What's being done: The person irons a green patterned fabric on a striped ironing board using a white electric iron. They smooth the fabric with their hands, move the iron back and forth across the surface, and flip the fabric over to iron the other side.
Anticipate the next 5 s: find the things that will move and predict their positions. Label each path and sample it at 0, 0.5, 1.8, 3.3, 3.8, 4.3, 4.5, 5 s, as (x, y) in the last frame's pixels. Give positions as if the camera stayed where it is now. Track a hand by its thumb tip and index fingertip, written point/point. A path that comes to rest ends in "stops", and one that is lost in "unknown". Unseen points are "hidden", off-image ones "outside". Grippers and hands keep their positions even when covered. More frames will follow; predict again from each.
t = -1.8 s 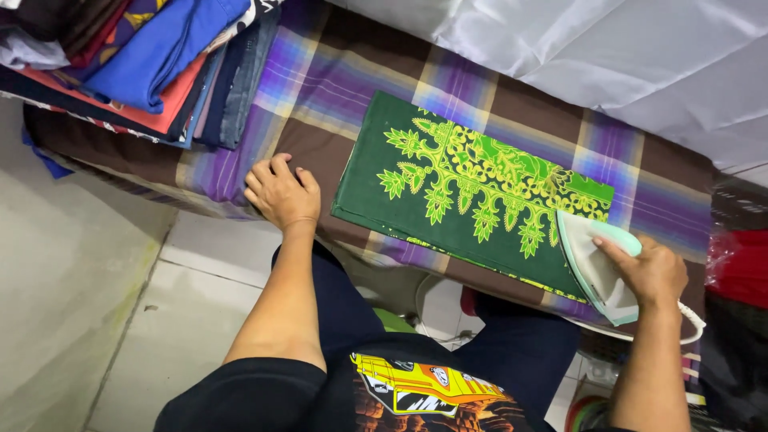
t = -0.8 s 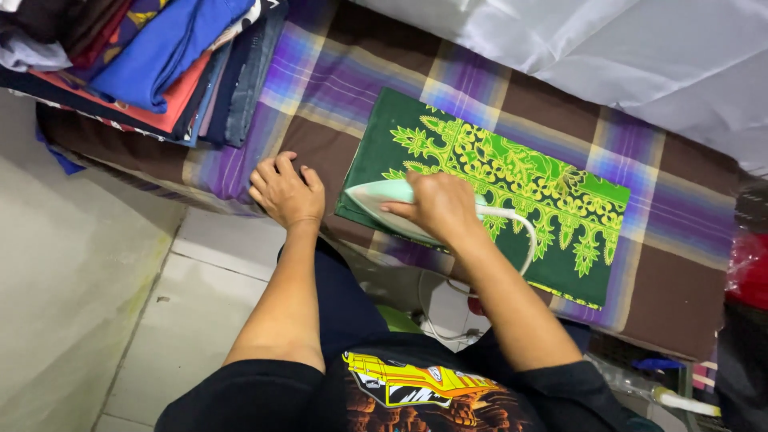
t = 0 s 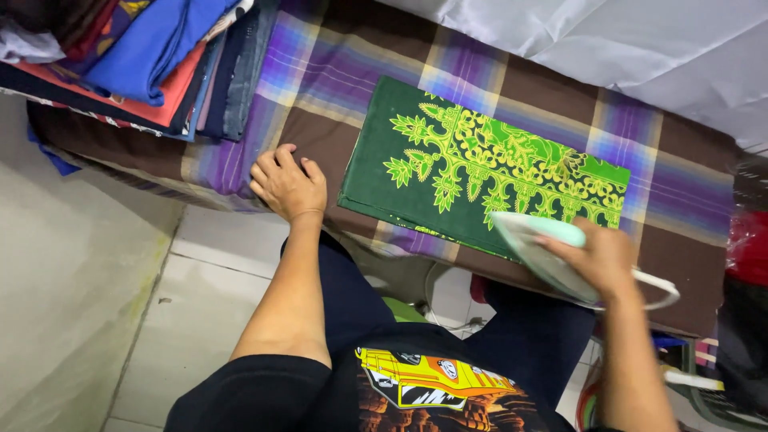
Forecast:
white and mint electric iron: (557, 253) (401, 209) (451, 221) (430, 187) (486, 194) (599, 224) (551, 190) (425, 121)
right hand: (540, 241)/(564, 233) (374, 210)/(402, 192) (422, 221)/(449, 204) (399, 180)/(431, 166) (456, 183)/(488, 172) (591, 199)/(627, 195) (530, 168)/(564, 168) (399, 107)/(435, 98)

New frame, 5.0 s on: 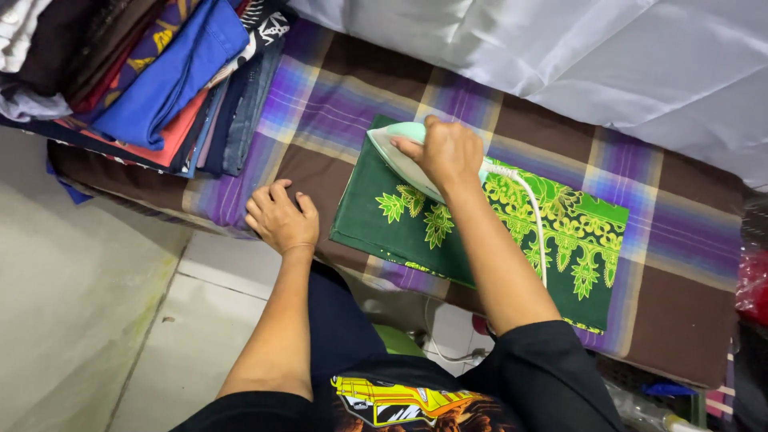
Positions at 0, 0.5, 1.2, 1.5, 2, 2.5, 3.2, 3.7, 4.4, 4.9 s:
white and mint electric iron: (420, 158) (561, 214) (503, 207) (404, 174) (514, 223) (494, 239) (419, 210) (419, 205) (392, 197) (547, 231)
left hand: (299, 197)/(288, 187) (299, 198)/(288, 188) (299, 198)/(288, 188) (298, 199)/(287, 189) (299, 198)/(287, 189) (298, 198)/(287, 189) (346, 188)/(351, 184) (439, 176)/(422, 173) (413, 198)/(398, 182) (583, 237)/(571, 224)
right hand: (393, 147)/(429, 138) (537, 192)/(579, 195) (480, 188)/(515, 187) (380, 166)/(408, 156) (491, 204)/(527, 196) (475, 216)/(502, 212) (593, 288)/(627, 283) (597, 288)/(628, 289) stops

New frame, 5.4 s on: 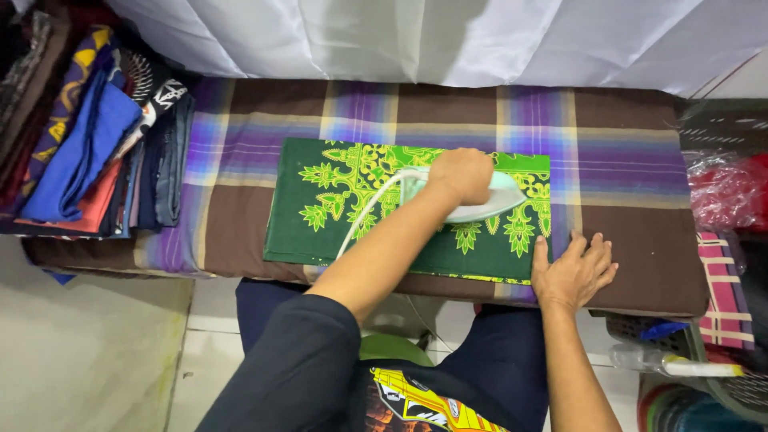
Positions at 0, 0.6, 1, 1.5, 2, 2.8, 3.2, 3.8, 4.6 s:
white and mint electric iron: (464, 194) (317, 181) (286, 205) (285, 195) (359, 205) (515, 205) (519, 217) (489, 246) (400, 218)
left hand: (480, 185)/(478, 182) (323, 164)/(312, 160) (288, 174)/(272, 182) (281, 157)/(273, 168) (368, 169)/(362, 170) (550, 177)/(531, 176) (564, 196)/(540, 199) (513, 251)/(519, 230) (410, 217)/(410, 208)
right hand: (541, 242)/(575, 237) (542, 240)/(575, 237) (541, 239)/(573, 236) (542, 240)/(572, 237) (542, 239)/(575, 237) (552, 239)/(575, 235) stops

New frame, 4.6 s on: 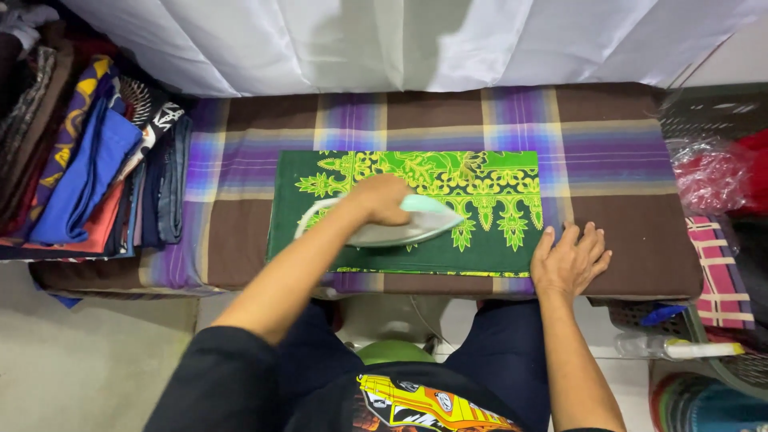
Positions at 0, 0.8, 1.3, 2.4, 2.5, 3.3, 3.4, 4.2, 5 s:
white and mint electric iron: (397, 220) (436, 219) (334, 215) (411, 193) (368, 189) (302, 191) (319, 187) (498, 179) (458, 184)
left hand: (406, 218)/(406, 210) (449, 222)/(445, 216) (343, 205)/(341, 202) (428, 190)/(418, 182) (384, 182)/(376, 180) (311, 182)/(302, 173) (330, 178)/(318, 166) (516, 172)/(510, 162) (474, 177)/(469, 165)

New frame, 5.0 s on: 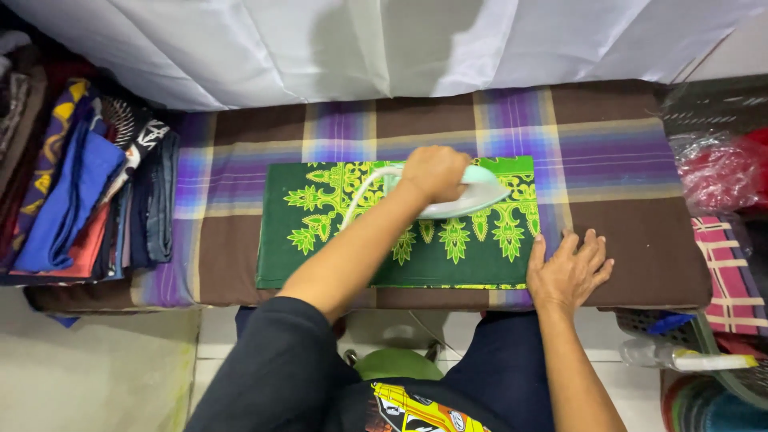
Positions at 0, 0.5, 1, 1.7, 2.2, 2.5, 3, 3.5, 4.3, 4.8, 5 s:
white and mint electric iron: (448, 192) (333, 195) (322, 198) (475, 209) (427, 222) (345, 232) (368, 237) (479, 240) (343, 251) (419, 249) (468, 248)
left hand: (463, 184)/(459, 171) (344, 186)/(336, 176) (332, 189)/(322, 180) (491, 206)/(483, 193) (440, 218)/(434, 205) (354, 223)/(347, 214) (379, 230)/(370, 221) (500, 236)/(492, 226) (348, 247)/(344, 235) (433, 248)/(428, 235) (487, 250)/(479, 235)
right hand: (539, 240)/(567, 236) (539, 241)/(566, 237) (538, 240)/(566, 238) (551, 241)/(566, 236) (545, 240)/(566, 236) (553, 238)/(564, 235) (566, 250)/(567, 249) (570, 248)/(569, 247) (571, 248)/(571, 247) (572, 250)/(572, 244) (577, 251)/(578, 244)

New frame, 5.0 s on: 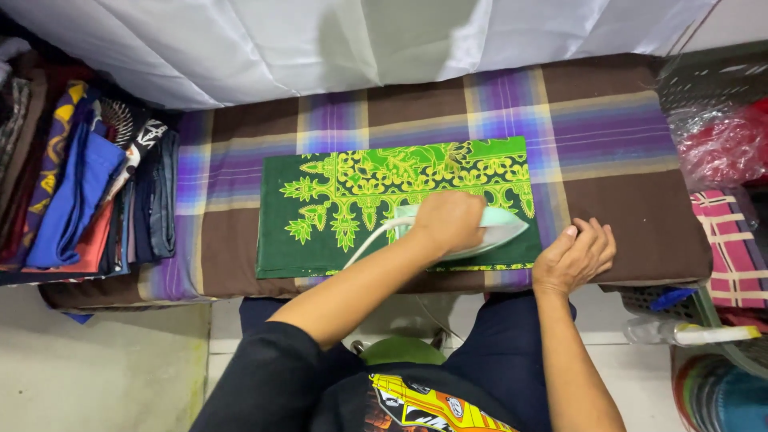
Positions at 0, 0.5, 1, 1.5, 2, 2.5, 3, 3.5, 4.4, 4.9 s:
white and mint electric iron: (463, 230) (478, 234) (468, 233) (317, 237) (373, 215) (476, 196) (275, 189) (361, 167) (359, 169) (288, 177)
left hand: (482, 231)/(474, 217) (499, 236)/(493, 225) (489, 236)/(481, 223) (327, 229)/(321, 219) (385, 204)/(380, 197) (494, 189)/(490, 183) (284, 177)/(271, 173) (374, 158)/(355, 158) (372, 161)/(357, 159) (295, 166)/(285, 163)
right hand: (573, 229)/(575, 222) (568, 228)/(579, 222) (562, 226)/(575, 224) (553, 224)/(572, 226) stops

